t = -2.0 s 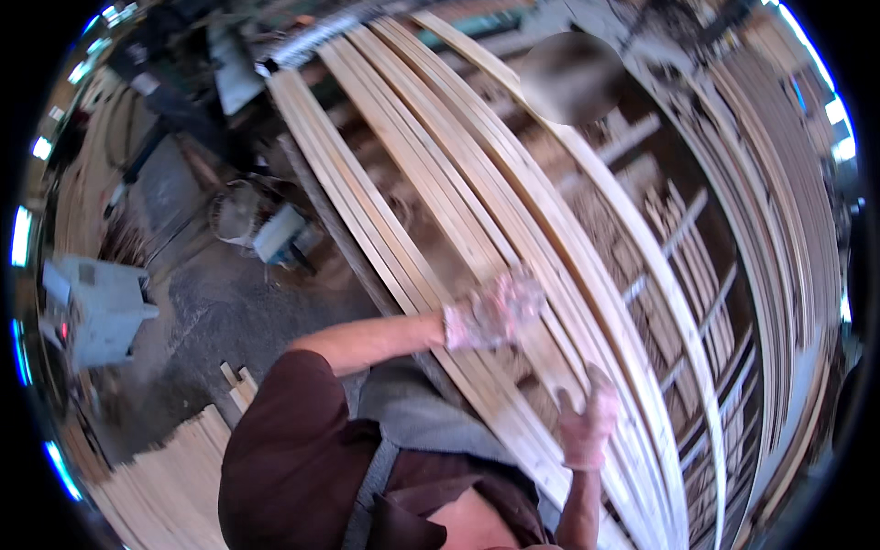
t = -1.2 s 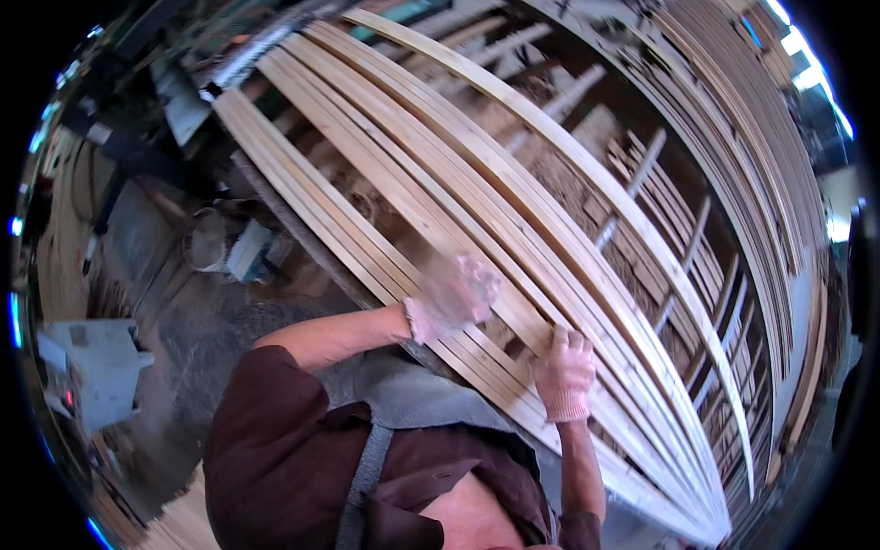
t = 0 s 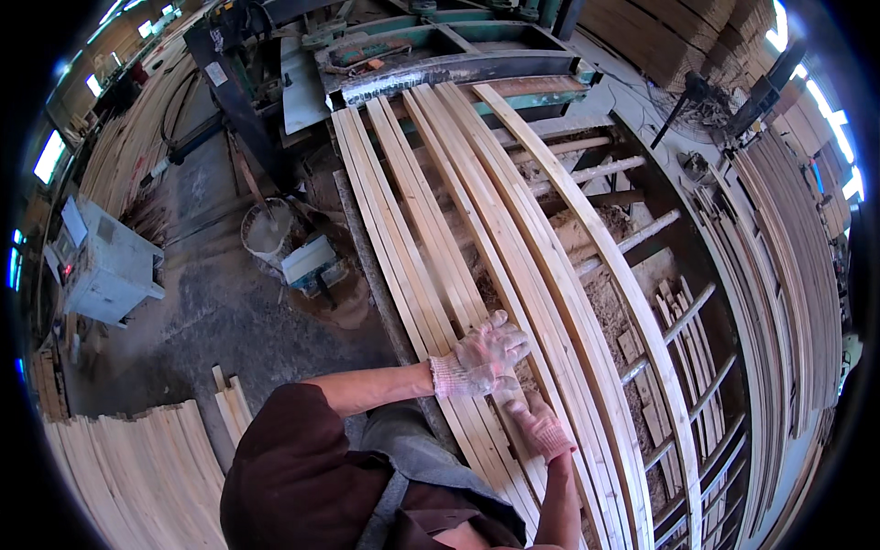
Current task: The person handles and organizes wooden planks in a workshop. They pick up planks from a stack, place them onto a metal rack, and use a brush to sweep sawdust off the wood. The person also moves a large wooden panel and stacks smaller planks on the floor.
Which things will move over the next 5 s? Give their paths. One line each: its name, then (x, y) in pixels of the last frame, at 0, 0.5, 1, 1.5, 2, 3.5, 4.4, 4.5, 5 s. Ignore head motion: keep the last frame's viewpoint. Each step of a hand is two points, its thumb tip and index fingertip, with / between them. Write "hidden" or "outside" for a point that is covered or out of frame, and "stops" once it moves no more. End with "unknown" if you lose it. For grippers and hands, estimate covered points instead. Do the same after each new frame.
bunch of long wooden strips: (529, 296) (529, 296) (534, 307) (512, 291) (507, 293) (511, 291) hidden hidden hidden
left hand: (514, 388)/(527, 344) (508, 329)/(506, 296) (490, 221)/(474, 228) (493, 223)/(490, 228) (476, 223)/(467, 239) (480, 222)/(475, 230) (540, 351)/(552, 316) (549, 356)/(562, 320) (563, 366)/(569, 345)
right hand: (508, 406)/(522, 397) (504, 420)/(517, 412) (543, 409)/(575, 383) (541, 408)/(583, 374) (551, 370)/(556, 367) (549, 389)/(552, 382) (590, 430)/(583, 444) (592, 428)/(585, 442) (595, 435)/(595, 436)

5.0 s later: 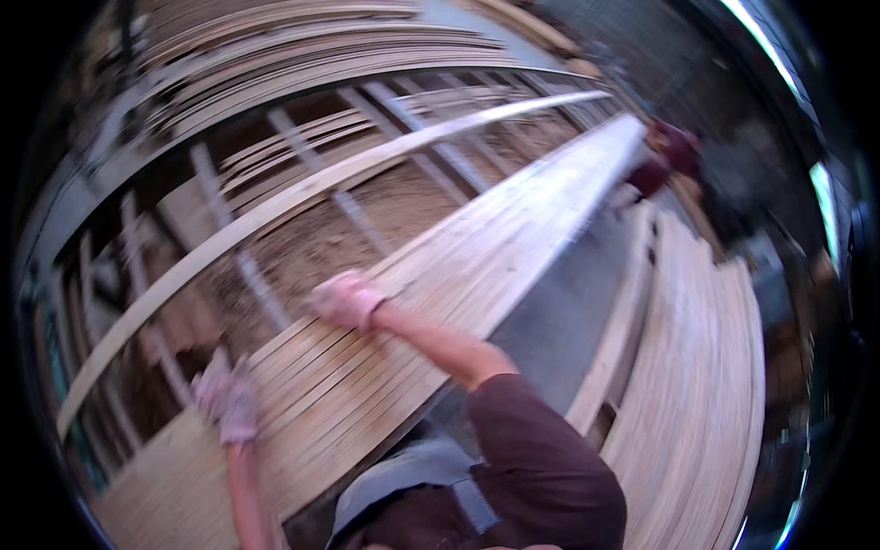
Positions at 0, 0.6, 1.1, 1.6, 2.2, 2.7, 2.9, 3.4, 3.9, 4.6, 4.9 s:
teal glue applicator with handle: outside outside outside outside outside outside (167, 495) (147, 457) hidden (100, 479) hidden
short wooden stick: hidden hidden hidden (257, 538) (260, 491) stops
left hand: (252, 354)/(233, 346) (324, 421)/(281, 409) (371, 431)/(355, 443) outside outside outside outside outside outside outside/(147, 528) (138, 521)/(133, 499)
right hand: (328, 305)/(333, 300) (327, 274)/(260, 321) (311, 384)/(264, 432) outside (267, 549)/(263, 540) outside (189, 469)/(198, 465) (163, 428)/(174, 422) unknown

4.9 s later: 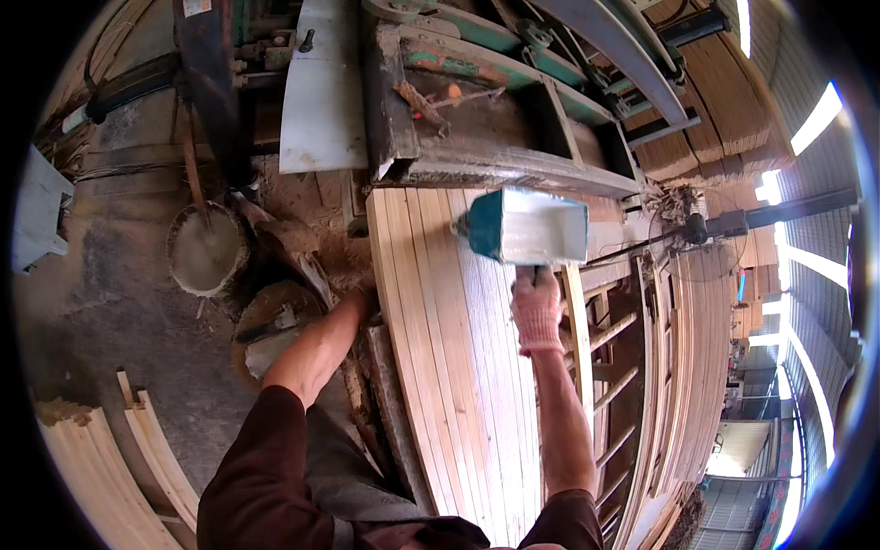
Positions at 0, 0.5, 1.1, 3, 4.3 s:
teal glue applicator with handle: (527, 228) (519, 286) (497, 190) (451, 188) (492, 541)
left hand: (389, 245)/(409, 250) (401, 248)/(416, 247) (389, 248)/(407, 246) (356, 244)/(382, 258) (274, 354)/(293, 359)
right hand: (521, 264)/(520, 271) (518, 315)/(520, 313) (497, 229)/(508, 234) (450, 242)/(455, 251) outside/(482, 543)

